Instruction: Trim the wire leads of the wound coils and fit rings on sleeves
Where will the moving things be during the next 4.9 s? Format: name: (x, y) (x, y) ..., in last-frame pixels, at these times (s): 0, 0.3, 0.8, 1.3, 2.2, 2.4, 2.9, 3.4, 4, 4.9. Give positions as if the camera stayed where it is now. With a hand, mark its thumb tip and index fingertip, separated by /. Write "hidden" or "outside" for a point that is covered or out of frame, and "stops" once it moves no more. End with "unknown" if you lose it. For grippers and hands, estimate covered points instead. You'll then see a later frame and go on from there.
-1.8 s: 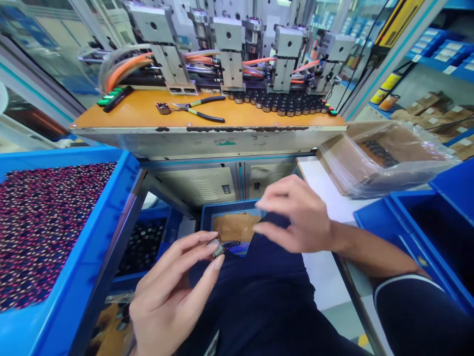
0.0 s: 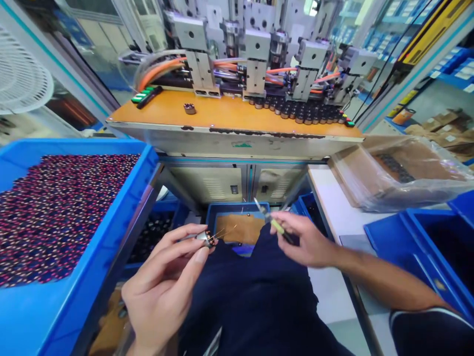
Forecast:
wound copper coil: (206, 239) (216, 241) (217, 244) (217, 246) (224, 250) (223, 252) (220, 253) (212, 253) (201, 253) outside
green and black cutting pliers: (274, 223) (266, 268) (261, 269) (259, 270) (269, 270) (266, 271) (261, 272) (267, 236) (244, 104) (244, 108)
left hand: (204, 250)/(206, 244) (212, 251)/(216, 244) (214, 257)/(218, 248) (214, 259)/(217, 251) (220, 271)/(197, 258) (220, 274)/(196, 258) (219, 271)/(194, 258) (215, 263)/(188, 238) (193, 261)/(190, 231) outside
right hand: (280, 239)/(267, 217) (279, 303)/(250, 255) (273, 305)/(242, 263) (271, 302)/(240, 271) (285, 305)/(250, 255) (283, 307)/(248, 259) (280, 307)/(240, 263) (278, 256)/(252, 222) (249, 117)/(249, 110) (243, 116)/(248, 109)

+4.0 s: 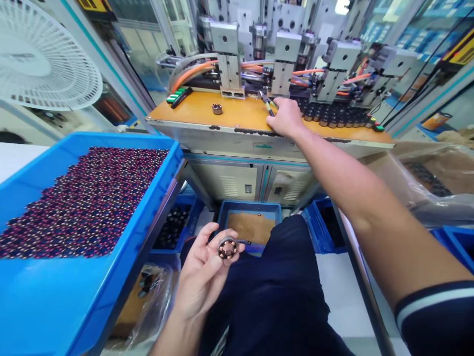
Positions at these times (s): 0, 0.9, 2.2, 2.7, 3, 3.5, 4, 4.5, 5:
wound copper coil: (228, 248) (13, 270) hidden hidden hidden hidden hidden hidden hidden
wound copper coil: (217, 109) (217, 109) (217, 109) (217, 109) (214, 107) (198, 193) (189, 261) (210, 270) (217, 270)
green and black cutting pliers: (270, 106) (267, 110) (270, 115) (266, 113) (263, 113) (264, 111) (268, 116) stops
left hand: (222, 255)/(218, 226) (21, 270)/(17, 258) outside (196, 105)/(188, 97) (220, 99)/(213, 95) (205, 197)/(183, 174) (203, 265)/(143, 240) (213, 279)/(163, 257) (223, 276)/(180, 247)
right hand: (273, 119)/(273, 112) (266, 117)/(271, 111) (266, 122)/(273, 116) (261, 118)/(267, 117) (259, 118)/(264, 117) (262, 113)/(262, 107) (235, 265)/(229, 263) (237, 334)/(240, 281) (235, 274)/(247, 271)

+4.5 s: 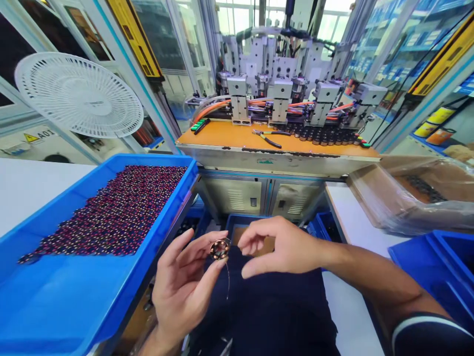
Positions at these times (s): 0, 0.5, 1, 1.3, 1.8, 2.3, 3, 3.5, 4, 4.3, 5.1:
wound copper coil: (220, 249) (224, 251) (234, 251) (242, 249) (243, 255) (242, 258) (248, 260) (252, 263) (249, 259) (248, 261) (250, 266)
left hand: (221, 260)/(191, 230) (229, 258)/(201, 226) (233, 258)/(223, 233) (242, 266)/(238, 242) (246, 260)/(243, 244) (246, 263)/(244, 243) (249, 267)/(245, 245) (253, 271)/(250, 250) (251, 270)/(249, 244) (253, 272)/(250, 245) (254, 276)/(257, 253)
right hand: (238, 286)/(242, 259) (238, 248)/(248, 255) (250, 242)/(255, 250) (252, 242)/(257, 244) (252, 239)/(261, 242) (262, 245)/(265, 242) (255, 238)/(262, 241) (258, 250)/(259, 255) (260, 251)/(261, 254) (260, 255)/(259, 258) (263, 266)/(262, 260)

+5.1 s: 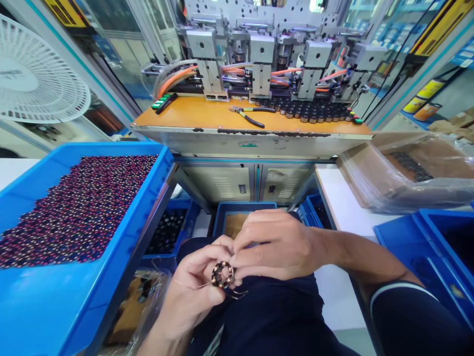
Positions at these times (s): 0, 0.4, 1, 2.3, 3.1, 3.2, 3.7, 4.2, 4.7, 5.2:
wound copper coil: (223, 275) (225, 265) (222, 255) (212, 255) (213, 249) (216, 254) (215, 242) (212, 244) (215, 246) (229, 235)
left hand: (224, 292)/(230, 260) (231, 277)/(225, 249) (221, 292)/(214, 271) (211, 274)/(206, 255) (200, 271)/(192, 261) (177, 274)/(190, 249) (219, 261)/(209, 247) (215, 256)/(201, 248) (205, 251)/(200, 244) (230, 256)/(216, 228)
right hand: (234, 279)/(236, 268) (235, 260)/(236, 262) (237, 250)/(237, 255) (225, 254)/(225, 257) (223, 237)/(228, 244) (222, 244)/(227, 250) (229, 234)/(234, 244) (221, 243)/(226, 248) (215, 264)/(214, 250) (233, 241)/(233, 232)

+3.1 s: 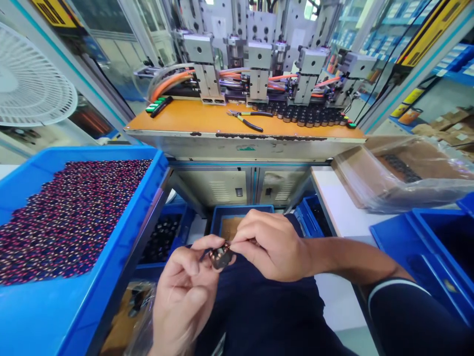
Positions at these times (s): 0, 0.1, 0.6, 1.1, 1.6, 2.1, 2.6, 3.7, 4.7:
wound copper coil: (221, 257) (224, 262) (222, 250) (218, 252) (222, 254) (233, 241) (229, 244) (214, 254) (170, 251)
green and black cutting pliers: (247, 119) (247, 119) (247, 119) (247, 119) (247, 119) (247, 119) (247, 119) (247, 119) (252, 218)
left hand: (209, 282)/(199, 271) (186, 287)/(196, 259) (225, 270)/(215, 255) (221, 265)/(207, 256) (211, 260)/(207, 253) (235, 263)/(220, 234) (230, 258)/(227, 237) (215, 270)/(219, 259) (168, 262)/(163, 256)
right hand: (231, 244)/(235, 251) (231, 252)/(235, 258) (237, 241)/(241, 252) (228, 250)/(234, 256) (224, 273)/(220, 258) (238, 247)/(238, 238) (237, 248)/(239, 253) (230, 250)/(239, 258) (261, 228)/(243, 214)

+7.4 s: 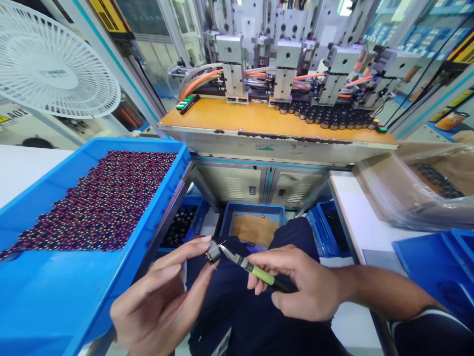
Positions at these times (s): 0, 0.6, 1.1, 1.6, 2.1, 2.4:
wound copper coil: (213, 252) (212, 253) (189, 257) (26, 327) outside outside
green and black cutting pliers: (258, 272) (251, 269) (254, 246) (248, 113) (243, 112) (242, 113)
left hand: (210, 272)/(180, 265) (204, 269)/(179, 262) (186, 266)/(181, 251) outside/(46, 304) outside (12, 252)/(1, 257)
right hand: (277, 304)/(239, 274) (275, 301)/(257, 300) (270, 254)/(249, 240) (250, 121)/(255, 109) stops

